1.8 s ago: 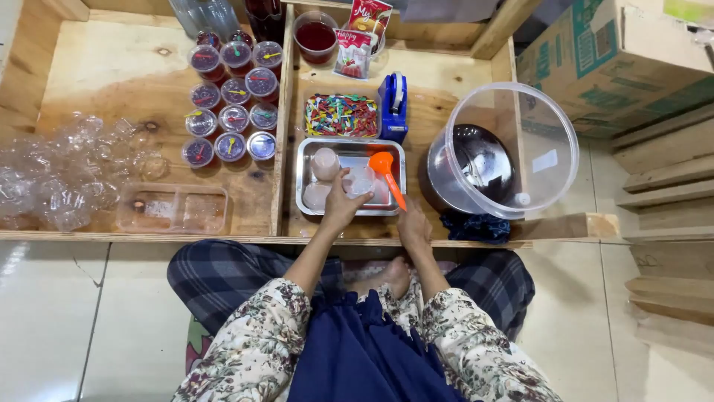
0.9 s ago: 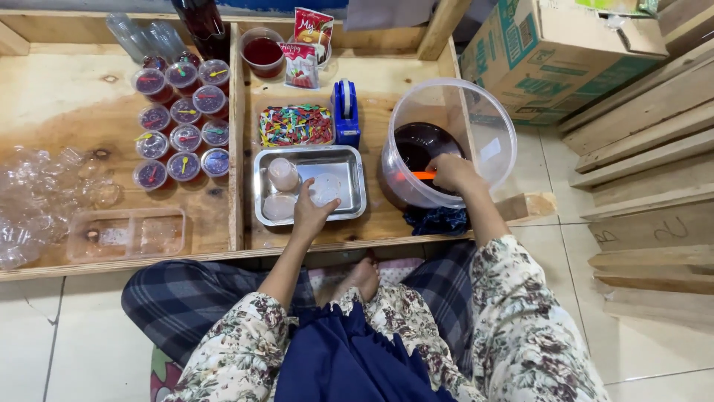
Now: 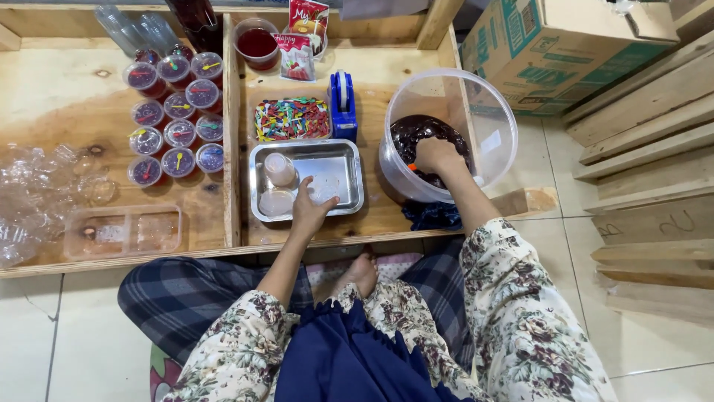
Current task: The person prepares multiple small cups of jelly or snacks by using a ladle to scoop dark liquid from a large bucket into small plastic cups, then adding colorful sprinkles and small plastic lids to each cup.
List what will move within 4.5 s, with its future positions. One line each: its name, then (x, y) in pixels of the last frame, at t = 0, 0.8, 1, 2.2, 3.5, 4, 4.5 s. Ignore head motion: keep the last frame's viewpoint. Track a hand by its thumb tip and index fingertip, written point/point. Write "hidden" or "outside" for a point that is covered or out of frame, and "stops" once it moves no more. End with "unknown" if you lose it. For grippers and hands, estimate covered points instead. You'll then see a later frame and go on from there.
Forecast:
orange plastic ladle: (413, 166) (411, 164) (412, 146) (445, 176) (432, 142) (437, 177) (433, 154)
left hand: (339, 196)/(311, 176) (338, 198)/(309, 178) (335, 198)/(307, 178) (338, 203)/(310, 184) (342, 209)/(315, 187) stops
right hand: (426, 161)/(427, 163) (426, 154)/(424, 157) (432, 140)/(430, 142) (449, 161)/(450, 164) (448, 140)/(447, 146) (456, 165)/(456, 168) (447, 158)/(449, 155)

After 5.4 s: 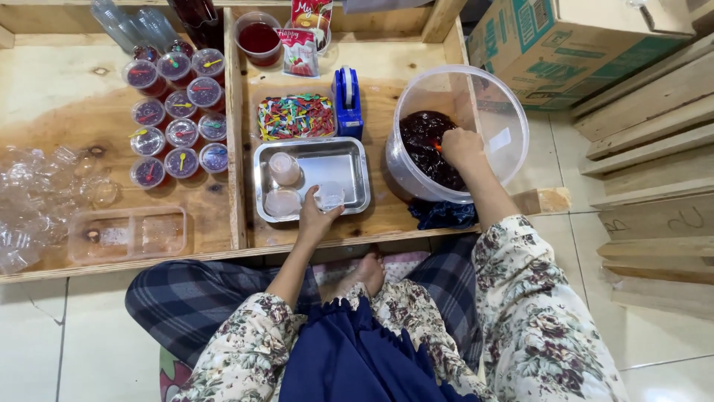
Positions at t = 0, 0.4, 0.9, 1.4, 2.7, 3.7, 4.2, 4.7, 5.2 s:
orange plastic ladle: (438, 147) (421, 156) (430, 154) (437, 127) (459, 144) (389, 176) (440, 160) (443, 163) (474, 155)
small clear plastic cup: (328, 197) (332, 198) (332, 199) (343, 195) (371, 162) (354, 173) (356, 174) (356, 177) (375, 168)
left hand: (343, 205)/(316, 184) (347, 207)/(319, 185) (348, 208)/(320, 185) (361, 204)/(333, 178) (382, 183)/(356, 143) (372, 185)/(345, 152) (370, 190)/(346, 157) (370, 193)/(345, 160) (386, 190)/(363, 150)
right hand: (453, 145)/(452, 148) (443, 148)/(441, 151) (446, 156)/(446, 154) (452, 131)/(453, 126) (558, 130)/(533, 142) (443, 209)/(436, 200) (468, 163)/(464, 162) (494, 151)/(480, 156) (566, 157)/(542, 162)

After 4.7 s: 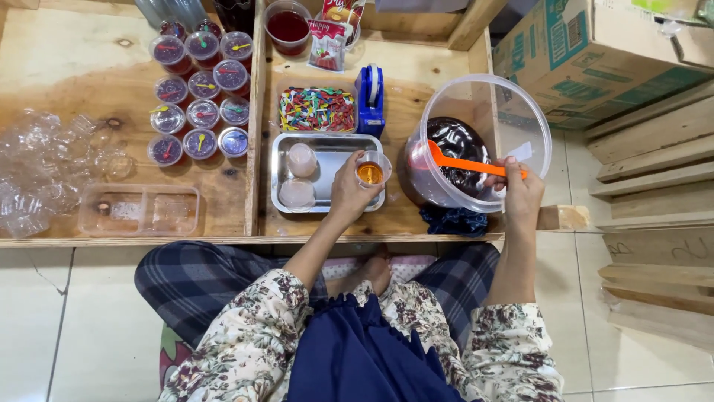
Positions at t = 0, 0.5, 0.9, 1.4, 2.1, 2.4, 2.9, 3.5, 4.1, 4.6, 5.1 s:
orange plastic ladle: (461, 164) (496, 159) (450, 161) (411, 166) (458, 157) (451, 159) (468, 153) (478, 148) (396, 164) (354, 160) (323, 151)
small clear plastic cup: (371, 170) (392, 163) (389, 160) (379, 162) (379, 164) (378, 166) (384, 166) (395, 151) (360, 166) (345, 169) (340, 171)
left hand: (384, 187)/(363, 152) (401, 185)/(382, 144) (400, 179)/(381, 141) (393, 179)/(372, 144) (390, 181)/(370, 148) (388, 183)/(369, 148) (393, 184)/(374, 149) (404, 172)/(386, 131) (374, 180)/(353, 148) (358, 183)/(338, 155) (350, 185)/(332, 160)
right hand: (513, 157)/(498, 161) (588, 168)/(562, 170) (524, 169)/(501, 169) (459, 207)/(454, 195) (488, 159)/(482, 159) (480, 153)/(470, 154) (541, 152)/(518, 153) (578, 151)/(545, 155) (471, 165)/(452, 163) (423, 188)/(414, 182) (387, 215)/(383, 200)

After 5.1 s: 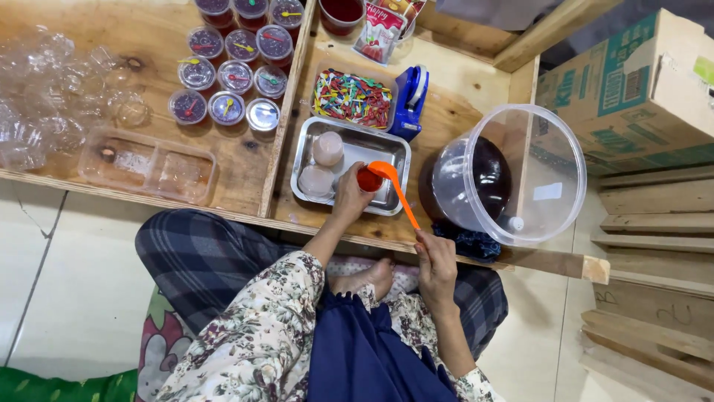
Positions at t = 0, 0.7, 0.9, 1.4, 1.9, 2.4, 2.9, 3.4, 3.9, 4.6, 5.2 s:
orange plastic ladle: (396, 188) (392, 169) (388, 175) (388, 185) (385, 170) stops
small clear plastic cup: (369, 179) (361, 183) (362, 182) (363, 184) (362, 182) (355, 175) (354, 168) (353, 170) (354, 172) stops
round clear plastic lid: (316, 180) (316, 180) (316, 180) (319, 180) (322, 180) (353, 168) (351, 164) (350, 166) (353, 168) (358, 167) (359, 167)
left hand: (374, 194)/(361, 163) (359, 199)/(353, 167) (353, 199)/(354, 167) (324, 190)/(321, 191) (329, 189)/(327, 189) (340, 168)/(340, 166) (342, 159)/(340, 156) (342, 162)/(346, 154) (341, 166)/(348, 156) (351, 183)/(344, 158) (348, 167)/(346, 161)
right hand: (417, 242)/(417, 226) (401, 217)/(403, 202) (395, 223)/(396, 209) (376, 214)/(377, 204) (338, 200)/(338, 183) (340, 185)/(364, 163) (344, 179)/(366, 158) (343, 181)/(365, 159) (349, 182)/(367, 165) (363, 187)/(362, 153) (361, 184)/(363, 158)

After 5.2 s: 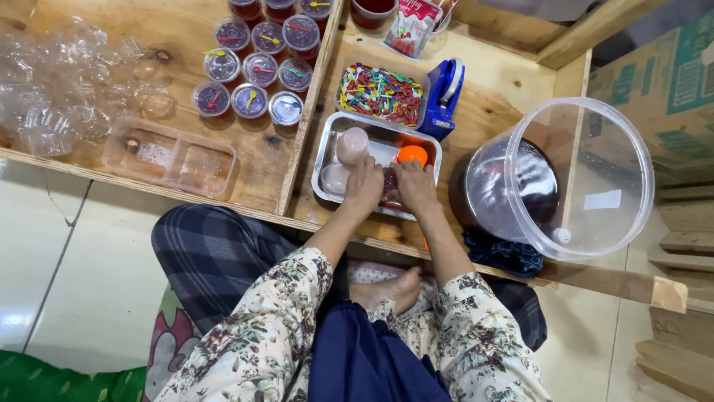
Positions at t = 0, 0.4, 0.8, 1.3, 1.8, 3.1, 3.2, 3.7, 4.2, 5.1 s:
right hand: (390, 197)/(393, 171) (387, 195)/(399, 178) (392, 201)/(407, 172) (394, 199)/(394, 174) (391, 196)/(402, 169) (404, 196)/(401, 180) (406, 192)/(402, 179) (405, 185)/(402, 177) (390, 137)/(382, 124) (397, 139)/(396, 125)

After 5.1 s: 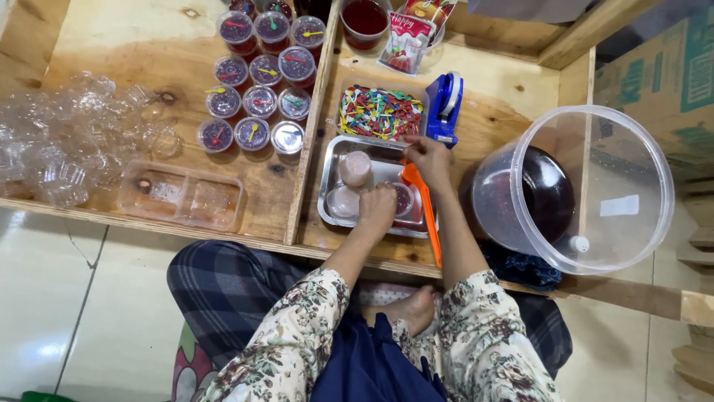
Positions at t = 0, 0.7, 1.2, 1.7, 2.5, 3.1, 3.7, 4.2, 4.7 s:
small clear plastic cup: (400, 200) (403, 203) (401, 201) (404, 208) (282, 126) (272, 78) (269, 64) (269, 66) (252, 62)
round clear plastic lid: (400, 199) (403, 201) (401, 199) (404, 205) (281, 123) (271, 75) (269, 61) (269, 63) (251, 58)
tiny yellow plastic spoon: (399, 143) (405, 202) (401, 198) (406, 204) (283, 121) (273, 74) (270, 58) (269, 61) (252, 55)
left hand: (386, 192)/(387, 192) (386, 193)/(387, 192) (384, 193)/(386, 190) (399, 214)/(391, 190) (281, 130)/(273, 127) (268, 88)/(261, 88) (266, 74)/(261, 72) (268, 77)/(258, 76) (322, 157)/(320, 145)
right hand: (405, 154)/(403, 140) (410, 201)/(407, 187) (402, 206)/(413, 196) (417, 209)/(420, 199) (307, 141)/(311, 119) (308, 116)/(289, 82) (307, 119)/(286, 85) (302, 125)/(293, 98) (345, 147)/(347, 125)

